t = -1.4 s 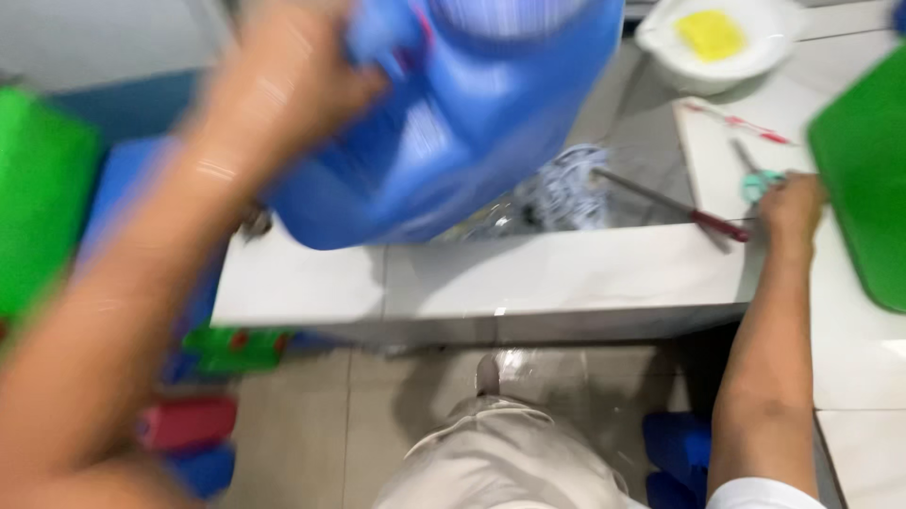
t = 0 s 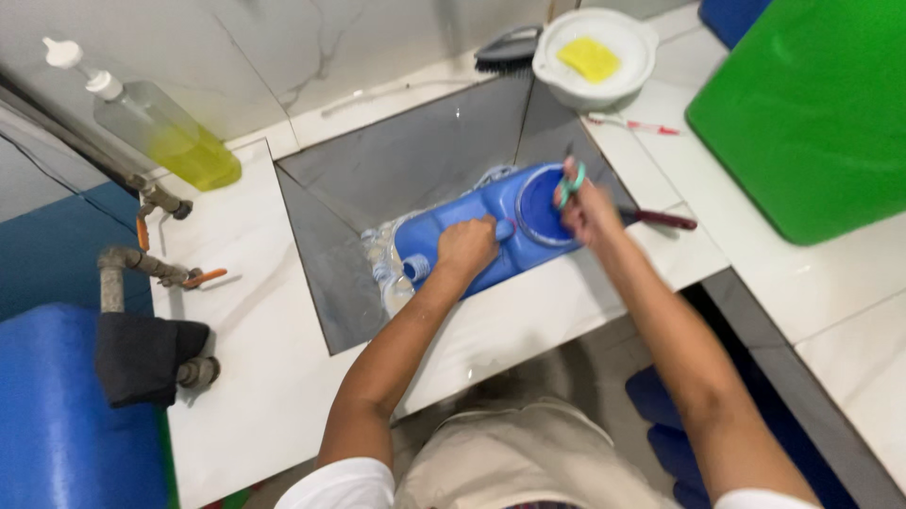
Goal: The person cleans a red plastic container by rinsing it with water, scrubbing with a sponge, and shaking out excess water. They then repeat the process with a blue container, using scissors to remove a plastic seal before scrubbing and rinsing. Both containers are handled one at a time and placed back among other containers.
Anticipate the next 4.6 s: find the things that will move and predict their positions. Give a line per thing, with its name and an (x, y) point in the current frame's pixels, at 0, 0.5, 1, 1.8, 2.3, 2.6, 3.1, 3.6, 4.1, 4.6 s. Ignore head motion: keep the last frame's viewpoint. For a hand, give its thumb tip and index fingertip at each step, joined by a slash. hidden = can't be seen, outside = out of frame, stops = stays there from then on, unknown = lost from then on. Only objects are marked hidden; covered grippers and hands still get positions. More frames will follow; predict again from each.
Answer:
blue plastic jerrycan with round cap: (488, 233) (489, 236) (488, 238) (474, 236) (434, 209) (436, 197) (445, 189) (455, 182) (460, 183) (448, 194)
scissors with mint green handles: (569, 178) (547, 163) (521, 176) (589, 149) (560, 102) (526, 209) (536, 170) (520, 192) (530, 209) (542, 150)
large clear plastic cap seal: (542, 212) (542, 212) (542, 212) (584, 214) (577, 196) hidden hidden hidden hidden hidden
small plastic spout seal: (415, 267) (415, 267) (415, 267) (399, 275) (434, 258) (477, 196) (499, 195) (510, 187) (521, 178) (535, 167)
left hand: (487, 237)/(484, 230) (486, 244)/(482, 235) (480, 244)/(474, 235) (465, 240)/(457, 232) (410, 190)/(414, 193) (424, 147)/(422, 150) (440, 144)/(439, 147) (470, 139)/(469, 143) (478, 145)/(478, 150) (457, 138)/(457, 148)
right hand: (573, 155)/(561, 191) (551, 175)/(550, 154) (545, 177)/(537, 160) (589, 154)/(598, 142) (549, 119)/(559, 118) (529, 195)/(525, 237) (527, 174)/(521, 205) (528, 201)/(521, 190) (537, 212)/(528, 209) (539, 169)/(542, 154)

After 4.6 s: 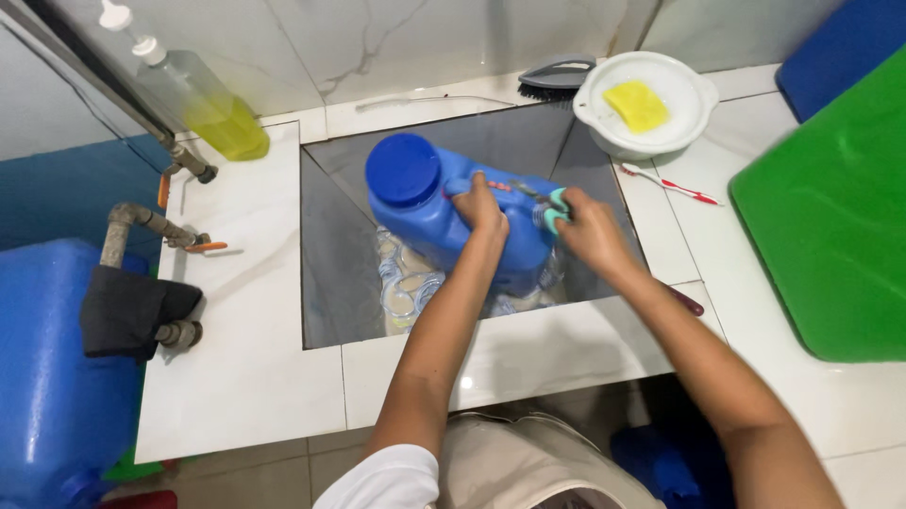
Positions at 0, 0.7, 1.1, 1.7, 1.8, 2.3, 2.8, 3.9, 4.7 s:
blue plastic jerrycan with round cap: (460, 215) (482, 222) (465, 217) (441, 222) (442, 224) (465, 232) (484, 223) (453, 232) (426, 238)
scissors with mint green handles: (546, 204) (566, 169) (557, 205) (593, 185) (627, 199) (672, 228) (661, 231) stops
yellow sponge: (637, 106) (637, 106) (637, 106) (637, 106) (637, 106) (637, 106) (605, 86) (498, 144) (457, 239)
small plastic spout seal: (542, 215) (552, 192) (557, 181) hidden hidden hidden hidden hidden hidden
left hand: (480, 160)/(479, 170) (514, 176)/(507, 174) (491, 166)/(490, 165) (431, 172)/(433, 171) (430, 180)/(430, 179) (431, 227)/(428, 206) (486, 207)/(460, 195) (442, 213)/(417, 213) (368, 209)/(348, 225)
right hand: (555, 212)/(562, 197) (568, 188)/(582, 174) (556, 220)/(558, 209) (584, 195)/(602, 193) (625, 205)/(650, 183) (669, 241)/(671, 236) (584, 106)/(588, 81) (493, 159)/(501, 161) (457, 258)/(448, 251)

